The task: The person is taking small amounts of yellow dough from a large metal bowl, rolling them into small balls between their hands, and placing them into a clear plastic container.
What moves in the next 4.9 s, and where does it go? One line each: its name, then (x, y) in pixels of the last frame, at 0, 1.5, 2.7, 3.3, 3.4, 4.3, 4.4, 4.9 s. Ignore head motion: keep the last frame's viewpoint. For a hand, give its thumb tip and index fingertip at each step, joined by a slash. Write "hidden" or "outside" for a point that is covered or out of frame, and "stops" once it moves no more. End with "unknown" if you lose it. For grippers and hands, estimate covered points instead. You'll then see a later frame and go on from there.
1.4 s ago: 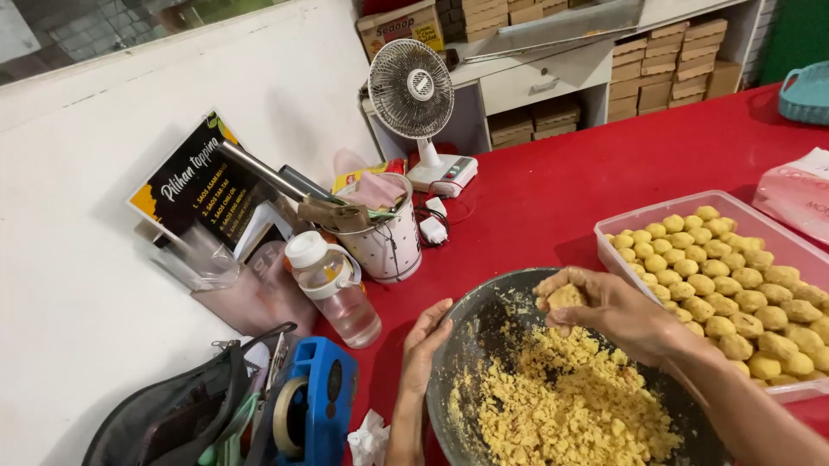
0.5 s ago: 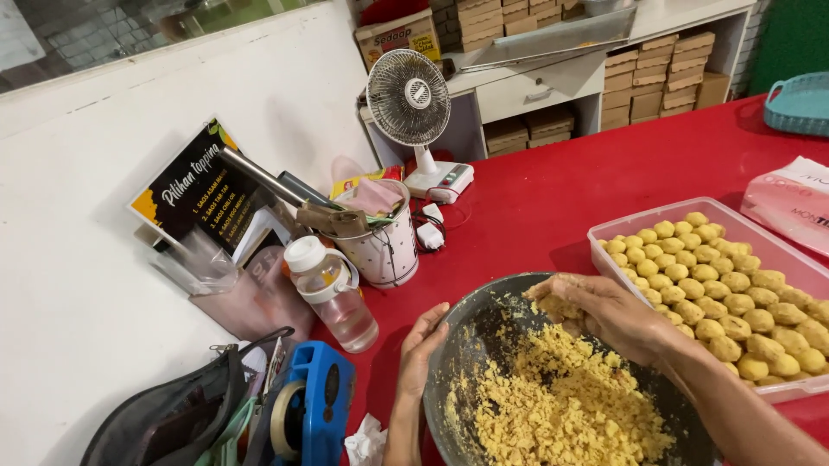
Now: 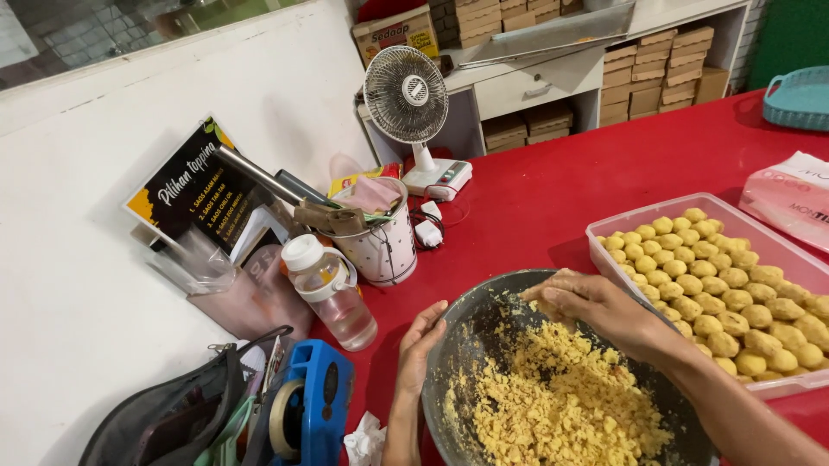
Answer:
yellow dough ball: (554, 307) (550, 302) (545, 316) (537, 324) (540, 322) (510, 324) (509, 322) (510, 314)
left hand: (445, 325)/(444, 303) (448, 323)/(448, 302) (447, 323)/(446, 302) (448, 318)/(445, 299) (447, 318)/(445, 299) (503, 348)/(489, 301) (508, 349)/(496, 298) (514, 329)/(507, 297)
right hand: (547, 291)/(521, 301) (539, 281)/(522, 287) (529, 289)/(543, 331) (526, 296)/(519, 329) (524, 297)/(515, 320) (512, 333)/(505, 317) (513, 332)/(502, 316) (521, 320)/(512, 309)

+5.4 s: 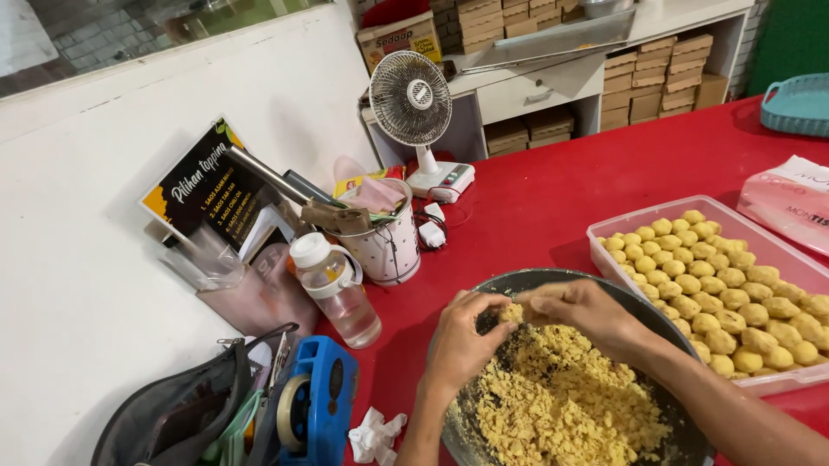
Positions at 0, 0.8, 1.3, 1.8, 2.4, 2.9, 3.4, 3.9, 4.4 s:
yellow dough ball: (514, 313) (553, 315) (540, 313) (539, 310) (539, 307) (537, 306) (545, 301) (550, 302) (554, 302)
left hand: (514, 329)/(507, 302) (482, 330)/(479, 309) (467, 328)/(467, 311) stops
right hand: (531, 303)/(514, 300) (532, 272)/(561, 326) (525, 290)/(535, 323) (542, 268)/(521, 315) (537, 263)/(516, 309) (533, 277)/(503, 298) (517, 307)/(525, 307) (518, 306)/(521, 315) (523, 293)/(547, 320)

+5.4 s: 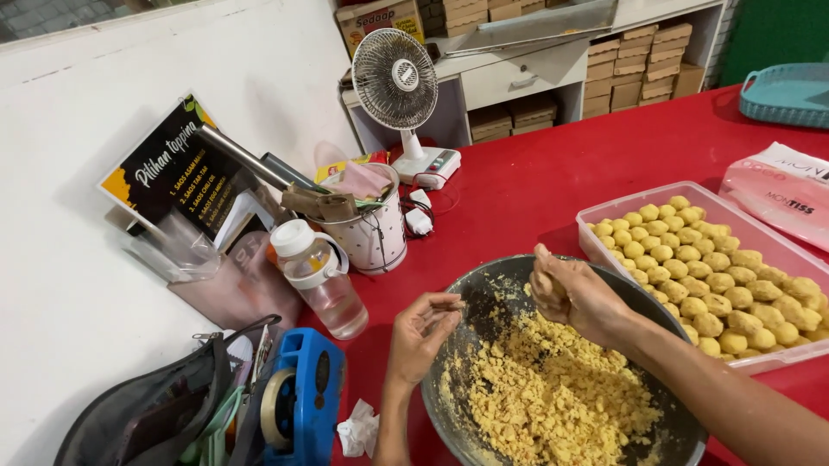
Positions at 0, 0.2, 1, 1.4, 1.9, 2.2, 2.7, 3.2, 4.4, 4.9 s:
yellow dough ball: (553, 286) (544, 277) (549, 278) (547, 292) (538, 297) (532, 296) (542, 299) (523, 309) (519, 313) (529, 300)
left hand: (458, 317)/(459, 300) (457, 317)/(458, 300) (459, 317)/(459, 300) (458, 317)/(459, 300) (459, 317)/(460, 301) (458, 317)/(460, 301) (460, 317)/(460, 301) (531, 334)/(510, 291) (522, 325)/(517, 304) (535, 317)/(523, 290)
right hand: (537, 250)/(554, 295) (534, 265)/(522, 263) (541, 246)/(530, 287) (529, 258)/(522, 297) (525, 256)/(521, 308) (529, 255)/(495, 289) (526, 269)/(529, 309) (539, 259)/(484, 293) (524, 308)/(524, 312) (550, 264)/(517, 273)

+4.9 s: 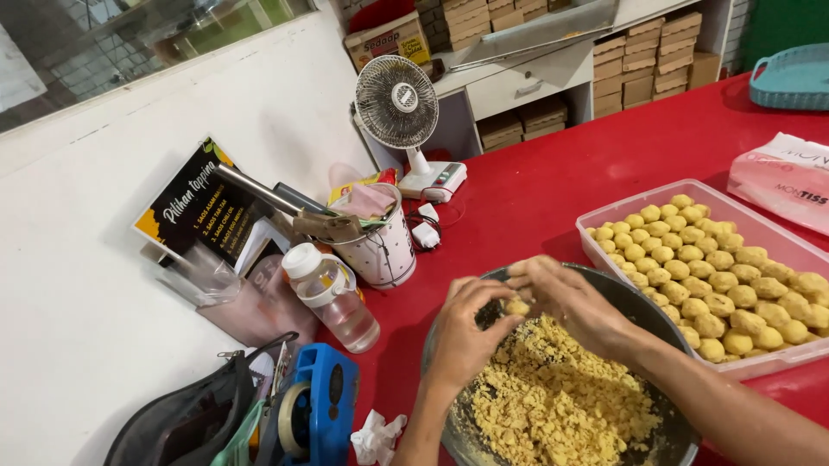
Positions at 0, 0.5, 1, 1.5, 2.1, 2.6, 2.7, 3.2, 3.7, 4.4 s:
yellow dough ball: (517, 306) (539, 310) (524, 319) (537, 303) (531, 290) (525, 315) (518, 328) (514, 350) (530, 308) (558, 285)
left hand: (523, 322)/(512, 297) (470, 314)/(462, 290) (441, 318)/(452, 305) (440, 318)/(449, 304) (437, 316)/(445, 302) (435, 312)/(445, 299) (435, 313)/(444, 301) (436, 317)/(443, 304) (434, 313)/(444, 301) (431, 311)/(446, 302)
right hand: (533, 270)/(505, 281) (515, 277)/(535, 326) (494, 317)/(509, 342) (521, 273)/(533, 318) (518, 273)/(505, 286) (504, 326)/(503, 328) (506, 348)/(498, 339) (513, 365)/(507, 357) (514, 307)/(510, 316) (559, 270)/(545, 275)

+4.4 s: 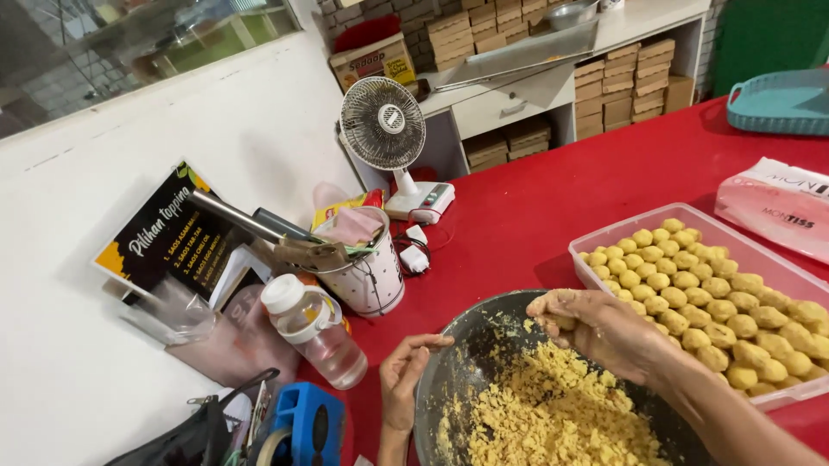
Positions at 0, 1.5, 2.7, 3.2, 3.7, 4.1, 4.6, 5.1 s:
yellow dough ball: (560, 317) (572, 310) (565, 304) (557, 323) (538, 321) (565, 318) stops
left hand: (426, 349)/(441, 338) (427, 352)/(444, 337) (428, 351)/(443, 339) (428, 351)/(440, 341) (434, 351)/(440, 342) stops
right hand: (560, 301)/(546, 307) (544, 312)/(543, 303) (565, 269)/(541, 289) (543, 281)/(517, 297) (532, 292)/(513, 319) (546, 278)/(556, 321) (546, 282)/(558, 327) (544, 284)/(558, 330)

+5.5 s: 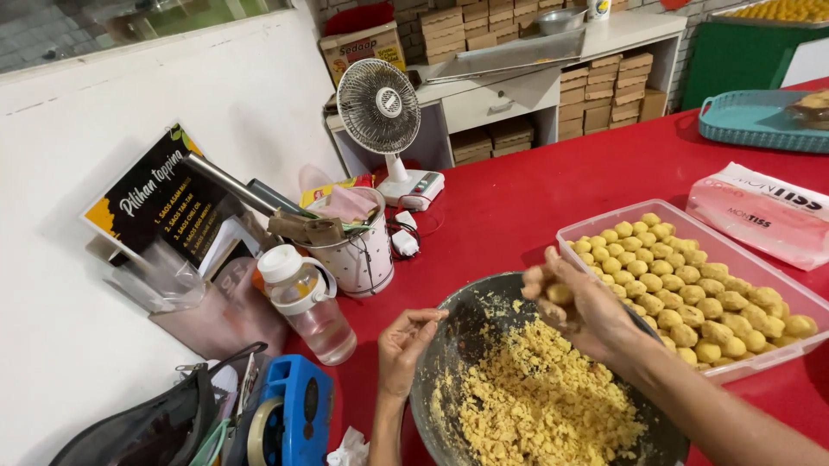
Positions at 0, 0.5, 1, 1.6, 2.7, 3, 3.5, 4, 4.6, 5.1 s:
yellow dough ball: (558, 294) (556, 316) (550, 307) (548, 313) (551, 299) (546, 307) (545, 319) (542, 309) (560, 313) (550, 311)
right hand: (551, 253)/(534, 280) (536, 273)/(549, 323) (537, 275)/(518, 302) (508, 310)/(549, 327) (542, 272)/(527, 298) (532, 309)/(510, 288) (522, 339)/(507, 290) (533, 308)/(518, 305) (543, 275)/(554, 318) (516, 309)/(543, 320)

